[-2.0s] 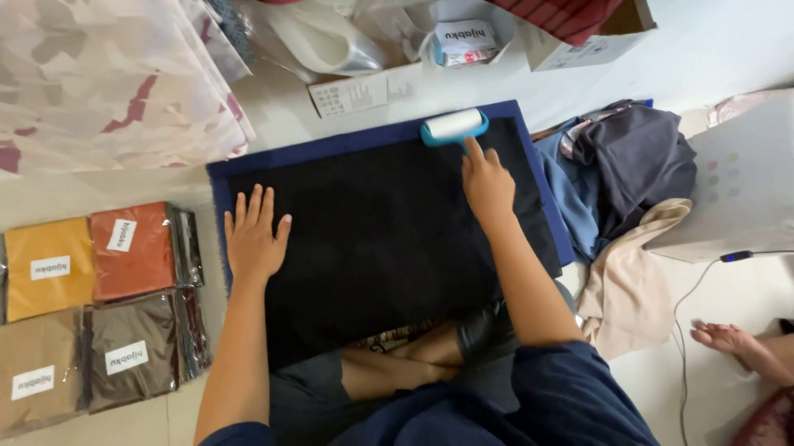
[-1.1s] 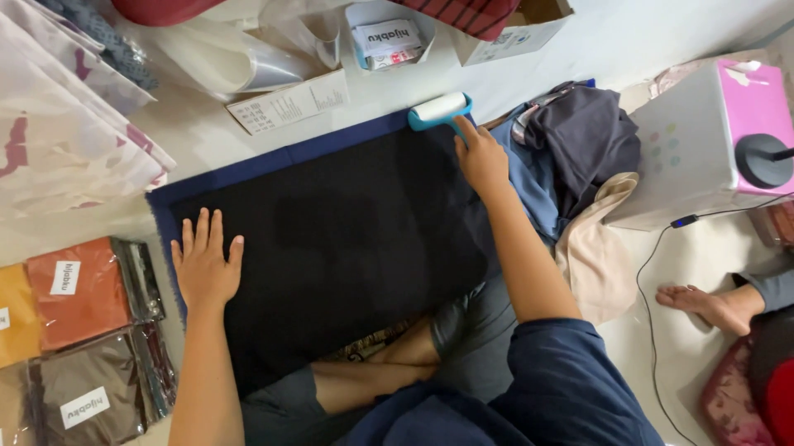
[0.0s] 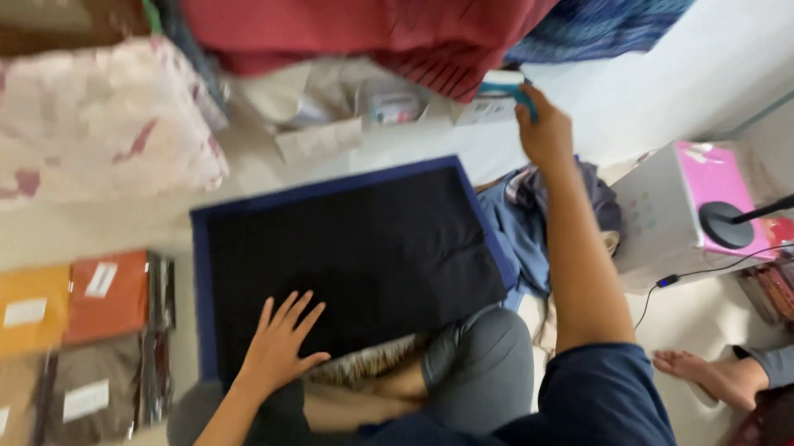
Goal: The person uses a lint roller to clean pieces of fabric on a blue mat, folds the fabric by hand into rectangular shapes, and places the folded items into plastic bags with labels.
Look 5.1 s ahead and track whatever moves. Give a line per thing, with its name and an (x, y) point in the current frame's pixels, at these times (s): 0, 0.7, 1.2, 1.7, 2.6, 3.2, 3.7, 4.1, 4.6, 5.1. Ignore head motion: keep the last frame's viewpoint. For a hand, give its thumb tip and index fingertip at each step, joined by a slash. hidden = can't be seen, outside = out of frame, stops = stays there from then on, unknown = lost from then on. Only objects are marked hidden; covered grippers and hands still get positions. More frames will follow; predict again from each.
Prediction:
blue lint roller: (509, 89) (534, 97) (534, 97) (534, 97) (534, 97) (534, 97) (534, 97) (534, 90) (244, 251) (309, 261)
black fabric: (351, 263) (351, 263) (346, 253) (349, 225) (342, 225) (348, 229) stops
left hand: (326, 355)/(320, 303) (279, 374)/(298, 333) (216, 350)/(218, 346) (203, 228)/(208, 238) (228, 228)/(196, 222) (273, 259)/(257, 237) (253, 263)/(236, 242) (202, 281)/(197, 269) (182, 279)/(175, 270) (238, 266)/(228, 249)
right hand: (521, 109)/(524, 83) (394, 332)/(375, 310) (502, 280)/(494, 275) (468, 160)/(472, 164) (445, 170)/(463, 167) (445, 215)/(453, 194) (558, 100)/(573, 80) (568, 143)/(571, 137) (269, 267)/(260, 252) (339, 277)/(330, 263)

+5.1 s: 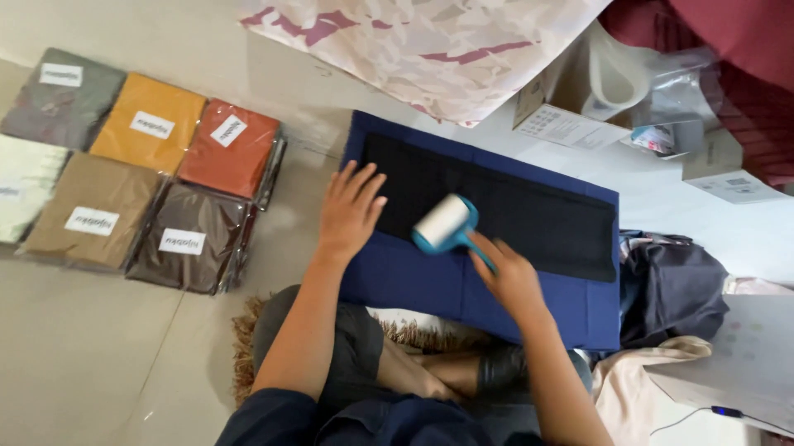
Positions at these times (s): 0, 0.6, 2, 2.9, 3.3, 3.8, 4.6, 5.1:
blue lint roller: (448, 227) (460, 160) (555, 245) (596, 224) (601, 251) (608, 227) outside (793, 205)
left hand: (385, 196)/(385, 175) (399, 193)/(389, 165) (402, 196)/(388, 167) (398, 197)/(386, 168) (398, 198)/(385, 167) (398, 199)/(384, 168) (373, 189)/(340, 178) (382, 201)/(379, 157)
right hand: (470, 257)/(467, 239) (463, 195)/(471, 174) (549, 275)/(561, 258) (588, 252)/(602, 237) (593, 283)/(606, 267) (598, 254)/(612, 241) outside (647, 217)/(663, 212)

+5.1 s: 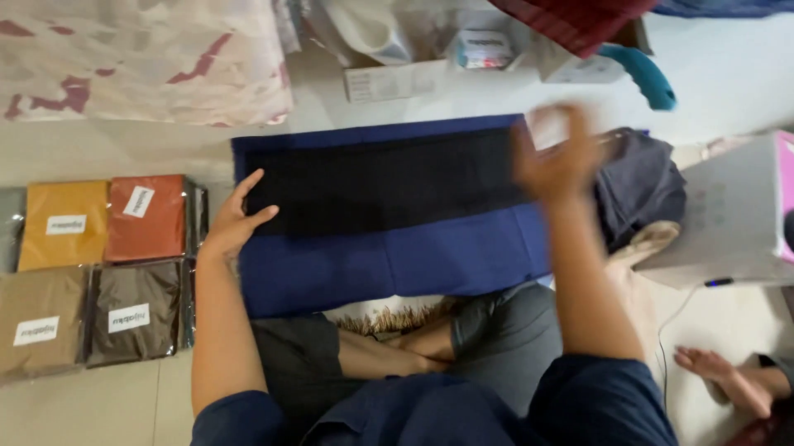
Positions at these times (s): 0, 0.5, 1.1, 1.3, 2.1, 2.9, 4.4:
black fabric: (382, 183) (392, 186) (445, 172) (440, 172) (457, 172) (464, 169) (413, 233)
left hand: (276, 212)/(260, 172) (290, 209)/(268, 152) (494, 168)/(485, 118) (520, 173)/(510, 131) (453, 190)/(454, 162) (392, 178)/(417, 177) (393, 313)/(401, 311)
right hand: (505, 131)/(519, 121) (400, 242)/(369, 160) (479, 194)/(490, 167) (501, 204)/(513, 182) (522, 194)/(525, 198) (415, 214)/(419, 209) (484, 282)/(476, 273)

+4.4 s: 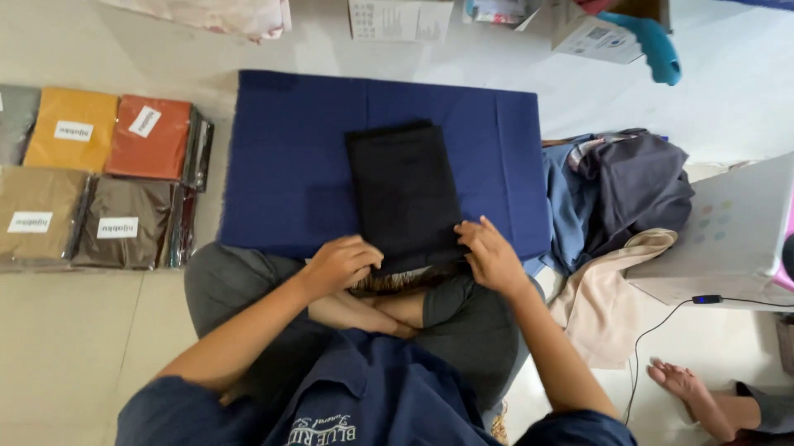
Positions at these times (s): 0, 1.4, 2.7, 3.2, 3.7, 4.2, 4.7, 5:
black fabric: (404, 196) (395, 159) (411, 178) (396, 180) (398, 174) (488, 194) stops
clear plastic bag: hidden hidden hidden hidden hidden outside (477, 74) (413, 183)
left hand: (370, 265)/(378, 263) (368, 146)/(344, 151) (373, 167)/(366, 190) (373, 166)/(365, 179) (381, 162)/(374, 160) (478, 37)/(448, 6) (485, 134)/(478, 138) (406, 211)/(398, 216)
right hand: (464, 251)/(457, 239) (419, 130)/(438, 134) (449, 154)/(454, 168) (395, 169)/(399, 146) (399, 181)/(415, 163) (486, 194)/(482, 170) (495, 187)/(493, 166) (496, 186)/(494, 167)

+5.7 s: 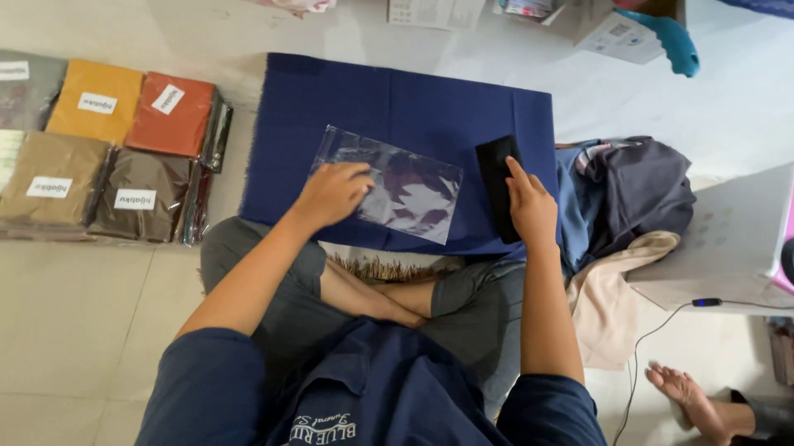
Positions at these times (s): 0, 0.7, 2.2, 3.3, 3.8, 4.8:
black fabric: (501, 186) (503, 191) (417, 209) (415, 188) (423, 194) (413, 192)
clear plastic bag: (391, 183) (326, 169) (343, 160) (373, 153) (370, 159) (360, 156)
left hand: (369, 189)/(369, 185) (375, 191)/(375, 187) (410, 181)/(408, 178) (381, 176)/(369, 184) (361, 179)/(351, 185) (352, 181)/(345, 184)
right hand: (510, 179)/(508, 158) (514, 182)/(513, 162) (411, 192)/(411, 162) (409, 186)/(422, 143) (424, 243)/(426, 199) (401, 225)/(363, 195)

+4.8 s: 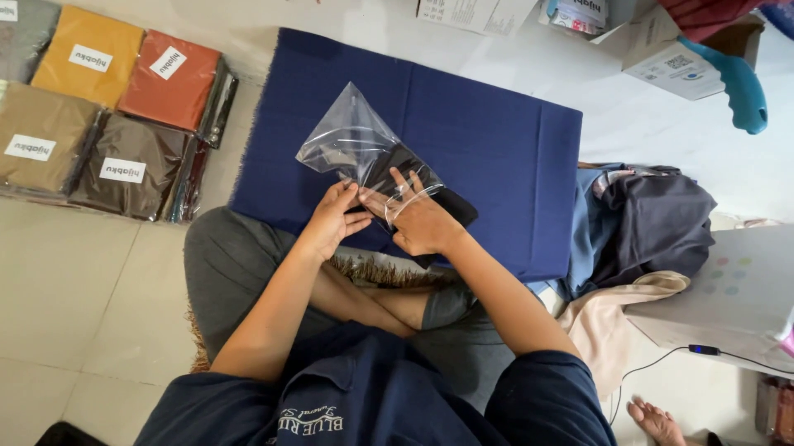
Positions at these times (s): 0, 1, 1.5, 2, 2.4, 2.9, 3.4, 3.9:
black fabric: (419, 201) (390, 175) (392, 179) (362, 147) (356, 147) (393, 169) stops
clear plastic bag: (368, 155) (364, 147) (361, 151) (370, 155) (369, 157) (399, 169) stops
left hand: (356, 182)/(349, 181) (432, 202)/(437, 162) (430, 200)/(434, 160) (434, 199)/(437, 161) (416, 168)/(426, 138) (391, 152)/(379, 120) (388, 165)/(384, 128) (388, 163)/(384, 130)
right hand: (402, 234)/(366, 197) (405, 226)/(397, 197) (420, 238)/(407, 213) (394, 215)/(391, 200) (395, 215)/(383, 196) (458, 171)/(459, 174) (389, 172)/(421, 139) (400, 168)/(422, 140)

